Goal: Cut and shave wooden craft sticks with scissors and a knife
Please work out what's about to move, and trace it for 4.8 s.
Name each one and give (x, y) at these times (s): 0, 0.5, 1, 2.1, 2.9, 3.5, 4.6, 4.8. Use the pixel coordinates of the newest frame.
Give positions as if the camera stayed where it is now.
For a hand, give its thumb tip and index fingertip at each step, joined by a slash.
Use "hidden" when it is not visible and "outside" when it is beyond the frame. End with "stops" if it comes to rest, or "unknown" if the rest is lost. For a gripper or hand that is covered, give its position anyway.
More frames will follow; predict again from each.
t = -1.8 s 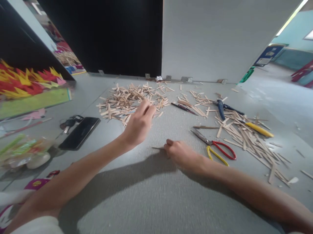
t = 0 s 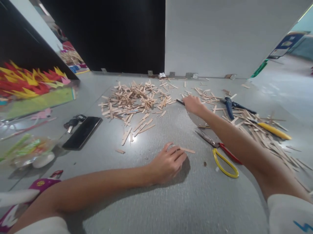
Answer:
wooden craft stick: (186, 150) (189, 162) (186, 171) (178, 147) (180, 152) (181, 151) stops
black pen: (181, 103) (198, 93) (214, 130) (205, 144) (207, 143) (199, 145) (197, 142) (197, 142)
left hand: (180, 161)/(185, 158) (184, 166)/(188, 166) (186, 191)/(187, 185) (174, 159)/(180, 156) (182, 167)/(180, 162) (183, 172)/(183, 162) stops
right hand: (186, 104)/(184, 104) (188, 101)/(195, 106) (190, 136)/(193, 139) (186, 138)/(190, 144) (188, 137)/(191, 143) (176, 145)/(189, 153) (175, 144)/(186, 151) (174, 144)/(186, 151)

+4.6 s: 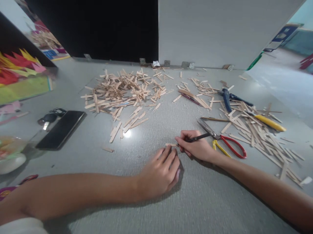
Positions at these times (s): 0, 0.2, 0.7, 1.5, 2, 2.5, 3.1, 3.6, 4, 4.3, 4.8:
black pen: (196, 138) (197, 139) (196, 139) (206, 131) (197, 140) stops
right hand: (170, 140)/(182, 147) (170, 140)/(182, 147) (170, 139)/(183, 148) (177, 127)/(188, 139) (170, 141)/(184, 147) stops

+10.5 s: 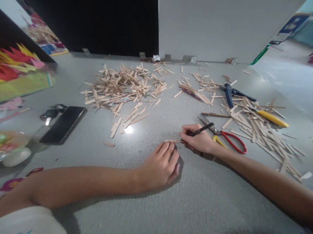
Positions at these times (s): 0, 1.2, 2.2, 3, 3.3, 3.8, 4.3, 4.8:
black pen: (199, 131) (202, 136) (174, 99) stops
yellow and black pencil: (217, 115) (217, 115) (217, 115) (220, 101) (210, 132) (205, 141) (202, 142) (203, 129)
left hand: (178, 164)/(176, 153) (175, 160)/(175, 142) (177, 162)/(184, 149) stops
right hand: (176, 134)/(186, 141) (174, 132)/(180, 138) (218, 112)/(209, 111) (197, 109)/(205, 112) (186, 126)/(191, 130) (184, 133)/(189, 145) (183, 134)/(189, 145) (188, 127)/(192, 137)

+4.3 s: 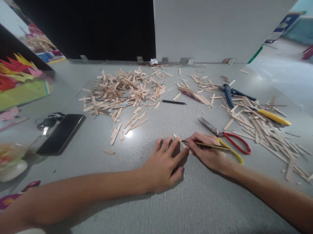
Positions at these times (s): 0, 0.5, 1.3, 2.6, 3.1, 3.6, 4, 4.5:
yellow and black pencil: (206, 146) (206, 132) (206, 131) (202, 139) (205, 145) stops
left hand: (180, 168)/(188, 149) (181, 167)/(187, 150) (181, 166)/(188, 150) (182, 167)/(187, 149) (184, 170)/(189, 148) (184, 170)/(189, 148) (184, 169)/(190, 149) (186, 173)/(191, 149)
right hand: (186, 138)/(192, 149) (190, 130)/(194, 140) (207, 120)/(202, 137) (188, 138)/(185, 143) (184, 139)/(190, 147) (183, 138)/(189, 147) (183, 139)/(189, 148) (182, 138)/(195, 148)

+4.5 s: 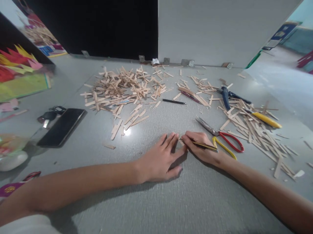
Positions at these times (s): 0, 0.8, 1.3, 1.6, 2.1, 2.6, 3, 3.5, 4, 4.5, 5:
yellow and black pencil: (200, 144) (200, 148) (202, 150) (203, 148) (202, 137) (202, 138) (201, 139) (202, 139) (200, 141) (201, 143) (204, 146)
left hand: (182, 169)/(188, 147) (181, 170)/(186, 149) (180, 168)/(185, 149) (179, 169)/(185, 150) (178, 170)/(187, 149) (179, 171)/(187, 147) (179, 171)/(188, 148) (179, 171)/(188, 148) (178, 172)/(188, 148) (180, 173)/(189, 153) (179, 174)/(190, 152)
right hand: (180, 136)/(192, 145) (182, 139)/(191, 149) (185, 142)/(192, 151) (183, 139)/(192, 150) (182, 130)/(189, 144) (183, 131)/(188, 143) (183, 133)/(189, 145) (183, 133)/(189, 145) (182, 134)/(191, 144) (182, 135)/(194, 145) (184, 134)/(194, 145)

